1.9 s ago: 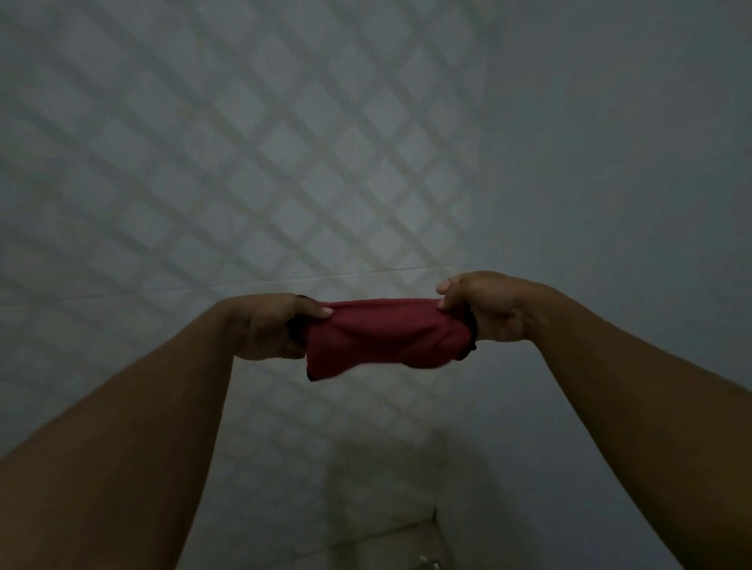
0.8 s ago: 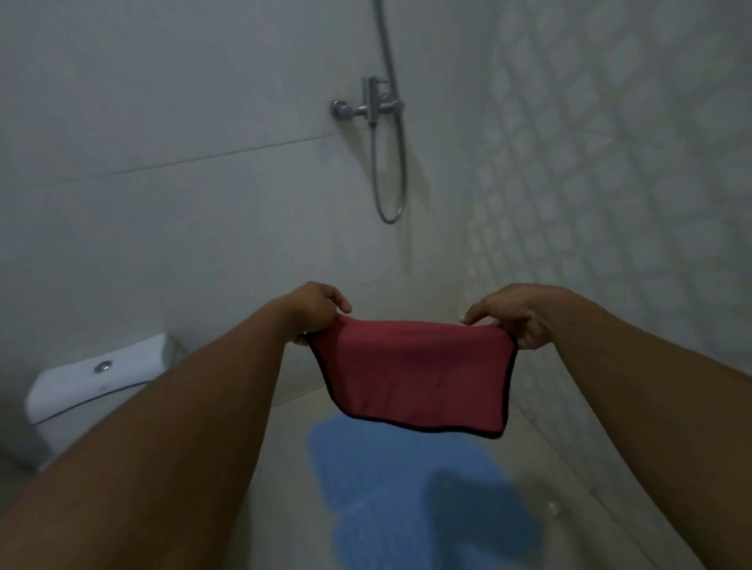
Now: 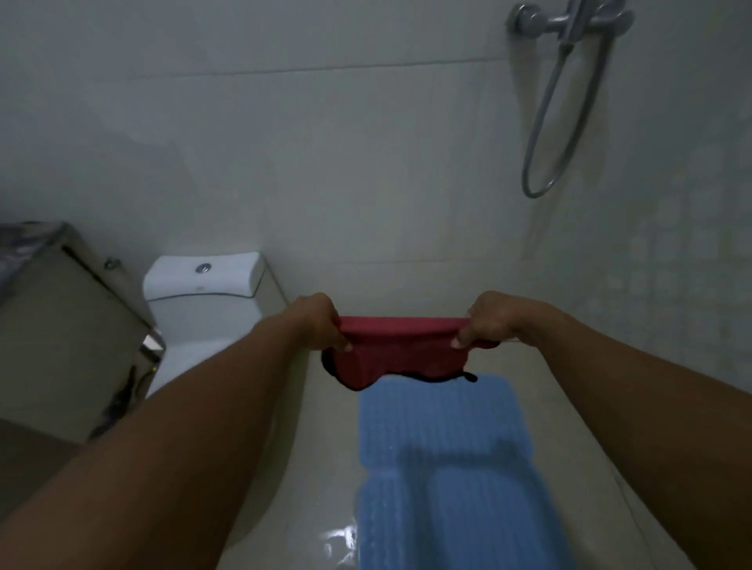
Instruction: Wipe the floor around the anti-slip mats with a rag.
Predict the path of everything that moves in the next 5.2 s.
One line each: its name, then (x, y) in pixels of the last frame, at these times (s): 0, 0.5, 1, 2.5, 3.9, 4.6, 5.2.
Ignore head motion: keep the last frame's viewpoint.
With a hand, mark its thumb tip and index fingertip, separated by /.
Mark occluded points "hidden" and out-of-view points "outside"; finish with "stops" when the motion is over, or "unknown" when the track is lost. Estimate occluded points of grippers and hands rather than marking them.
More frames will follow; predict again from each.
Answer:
red and black rag: (403, 349) (390, 396) (363, 451) (353, 551) (356, 442) (359, 400) (357, 381)
left hand: (353, 350)/(331, 342) (373, 380)/(374, 395) (369, 444)/(357, 437) (354, 560)/(347, 542) (354, 442)/(349, 430) (357, 404)/(353, 394) (365, 386)/(365, 372)
right hand: (451, 349)/(472, 342) (395, 377)/(395, 384) (365, 438)/(361, 434) (372, 506)/(375, 485) (380, 424)/(386, 409) (383, 409)/(389, 394) (383, 409)/(389, 393)

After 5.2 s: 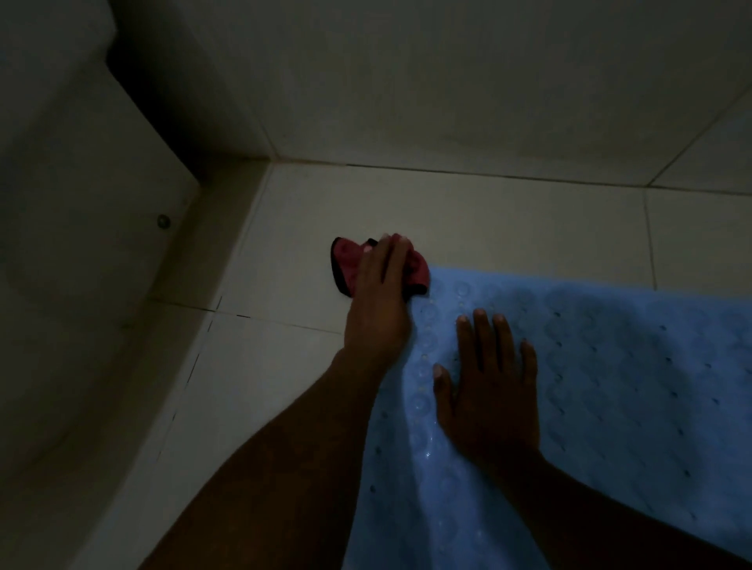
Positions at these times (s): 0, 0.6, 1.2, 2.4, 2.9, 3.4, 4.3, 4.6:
red and black rag: (374, 266) (376, 265) (454, 246) (632, 258) (746, 263) outside outside outside
left hand: (398, 286)/(404, 242) (412, 373)/(405, 326) (453, 366)/(432, 323) (541, 355)/(494, 303) (710, 417)/(687, 355) outside outside outside
right hand: (445, 367)/(474, 320) (442, 296)/(439, 260) (481, 287)/(462, 264) (655, 306)/(632, 274) outside/(751, 266) outside outside outside

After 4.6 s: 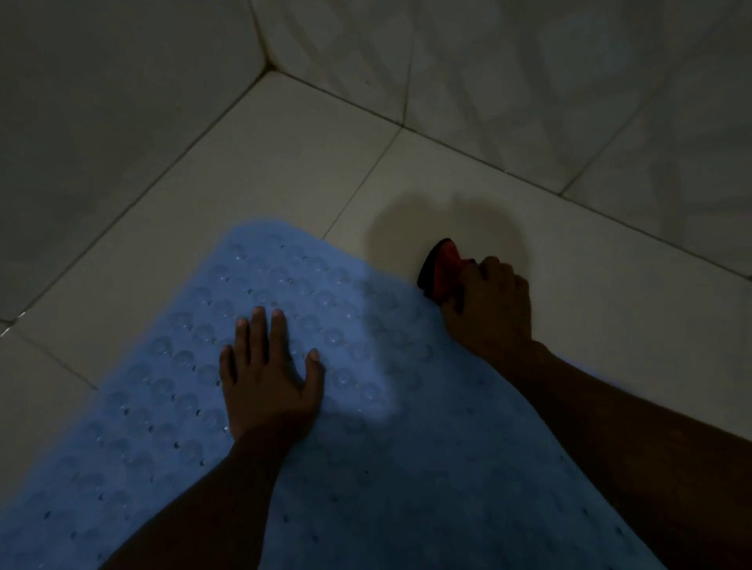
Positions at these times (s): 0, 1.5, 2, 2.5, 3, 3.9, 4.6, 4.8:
red and black rag: (447, 273) (625, 352) (732, 403) outside outside outside outside outside
left hand: (312, 353)/(273, 311) (492, 418)/(463, 358) (500, 419)/(462, 355) outside/(597, 545) outside/(591, 545) outside outside outside
right hand: (456, 297)/(469, 286) (633, 404)/(606, 345) (723, 446)/(709, 391) outside/(751, 504) outside/(740, 528) outside outside outside

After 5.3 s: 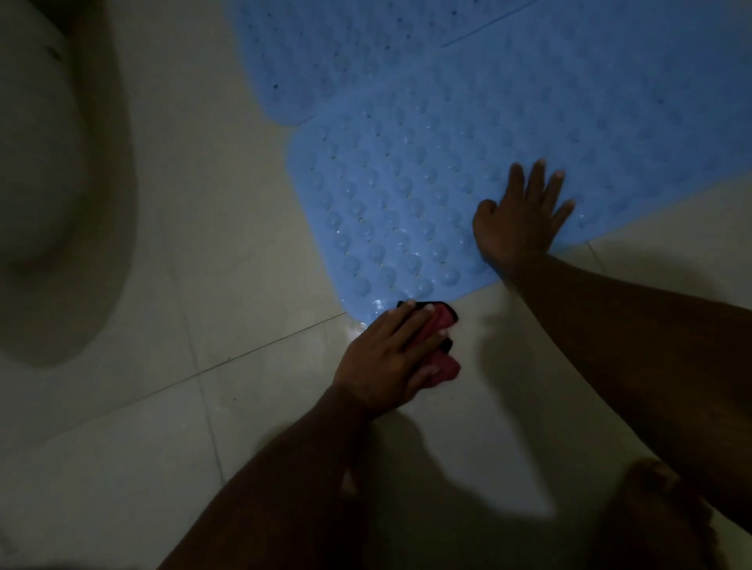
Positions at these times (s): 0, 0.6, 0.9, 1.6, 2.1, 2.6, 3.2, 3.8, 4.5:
red and black rag: (432, 343) (332, 318) (322, 288) (340, 307) (312, 238) (278, 175) outside outside outside
left hand: (433, 359)/(434, 327) (329, 318)/(319, 295) (323, 285)/(313, 266) (341, 307)/(333, 283) (317, 233)/(305, 217) (267, 130)/(250, 140) outside unknown
right hand: (492, 208)/(519, 170) (408, 216)/(435, 185) (375, 206)/(386, 167) (377, 208)/(388, 172) (374, 205)/(386, 167) (340, 164)/(358, 172) outside outside unknown

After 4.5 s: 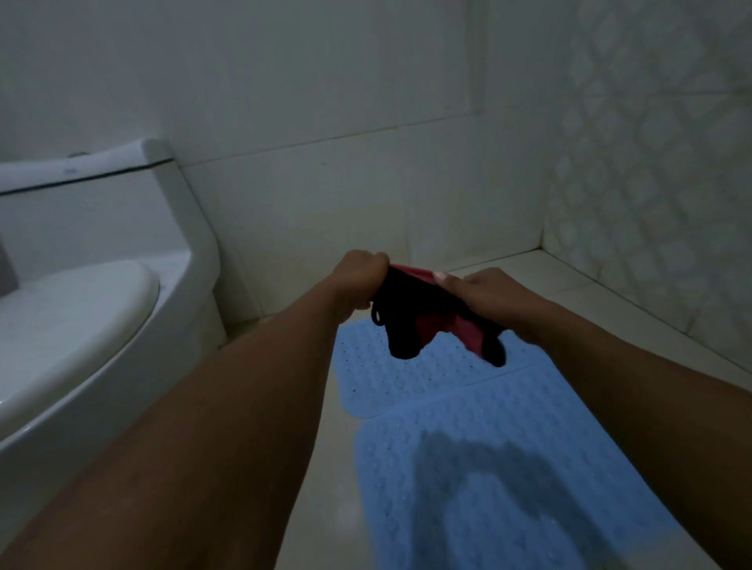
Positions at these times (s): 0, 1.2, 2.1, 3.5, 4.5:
red and black rag: (432, 313) (436, 327) outside hidden hidden
left hand: (379, 263)/(381, 273) (428, 263)/(437, 251) outside unknown
right hand: (431, 269)/(451, 309) (458, 277)/(454, 278) outside unknown

